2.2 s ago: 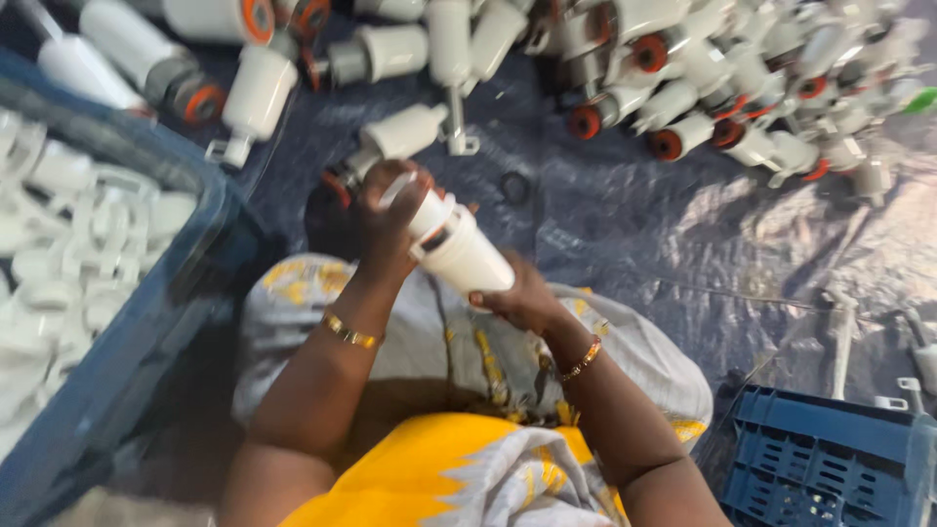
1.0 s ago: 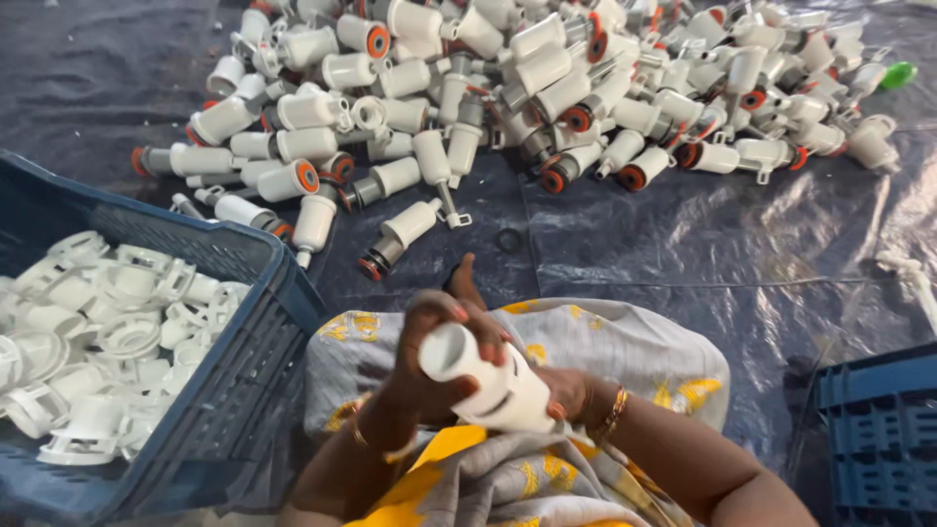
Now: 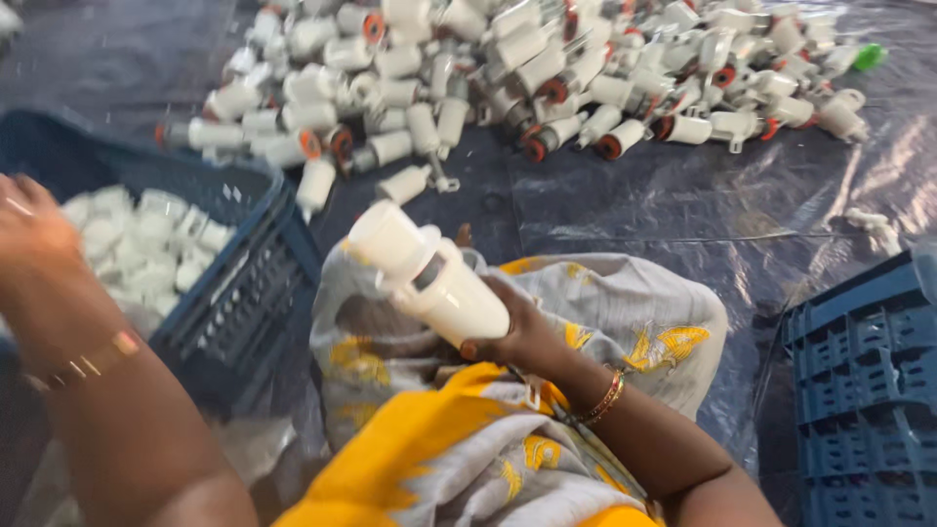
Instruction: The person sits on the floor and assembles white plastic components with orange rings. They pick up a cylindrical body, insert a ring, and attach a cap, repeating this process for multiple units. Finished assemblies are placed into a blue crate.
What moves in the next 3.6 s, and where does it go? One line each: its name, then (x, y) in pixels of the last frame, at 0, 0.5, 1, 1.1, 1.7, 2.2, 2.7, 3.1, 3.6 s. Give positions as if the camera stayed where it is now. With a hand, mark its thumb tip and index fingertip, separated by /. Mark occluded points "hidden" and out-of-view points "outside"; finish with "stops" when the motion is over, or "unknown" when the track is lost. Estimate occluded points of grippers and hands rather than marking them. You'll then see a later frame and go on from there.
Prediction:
white valve assembly with cap: (432, 278) (518, 248) (487, 222) (480, 214) (467, 207) (468, 190) (459, 196) (476, 240) (495, 245)
left hand: outside (442, 155)/(499, 160) (444, 211)/(494, 162) (447, 205)/(484, 158) (466, 184)/(470, 180) (464, 177)/(461, 159) (463, 181)/(466, 171) (478, 232)/(470, 195) (493, 249)/(489, 207)
right hand: (462, 351)/(457, 290) (541, 316)/(526, 272) (541, 237)/(473, 258) (530, 226)/(466, 250) (484, 246)/(464, 239) (490, 235)/(502, 202) (488, 217)/(461, 243) (467, 172)/(476, 178) (481, 241)/(481, 226)

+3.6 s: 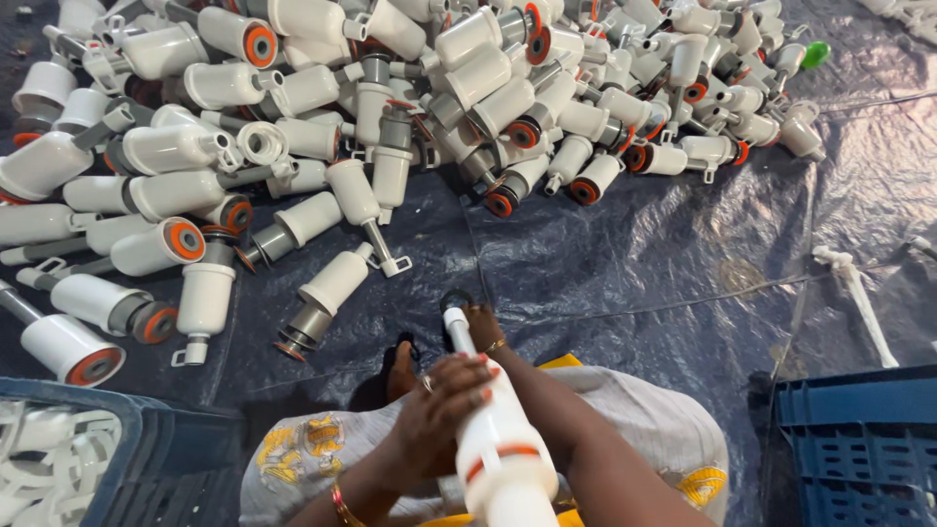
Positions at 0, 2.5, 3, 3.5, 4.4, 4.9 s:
white and grey valve body with orange ring: (326, 296) hidden hidden (430, 297) (444, 377) (446, 371)
right hand: (446, 330)/(442, 307) outside unknown

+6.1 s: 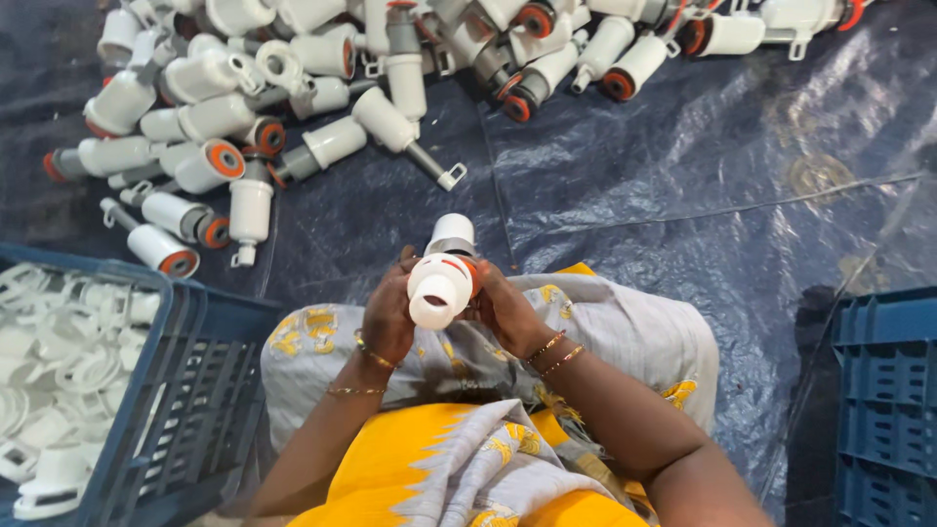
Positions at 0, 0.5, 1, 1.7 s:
white and grey valve body with orange ring: (452, 243) (484, 228) (459, 233) (446, 268)
white slotted plastic cap: (438, 291) (463, 281) (448, 273) (492, 261)
left hand: (428, 285)/(448, 278) (438, 254)/(461, 249) (421, 247)/(438, 252) (445, 279)/(464, 273)
right hand: (479, 263)/(446, 263) (470, 261)/(466, 250) (451, 299)/(461, 242) (475, 281)/(491, 240)

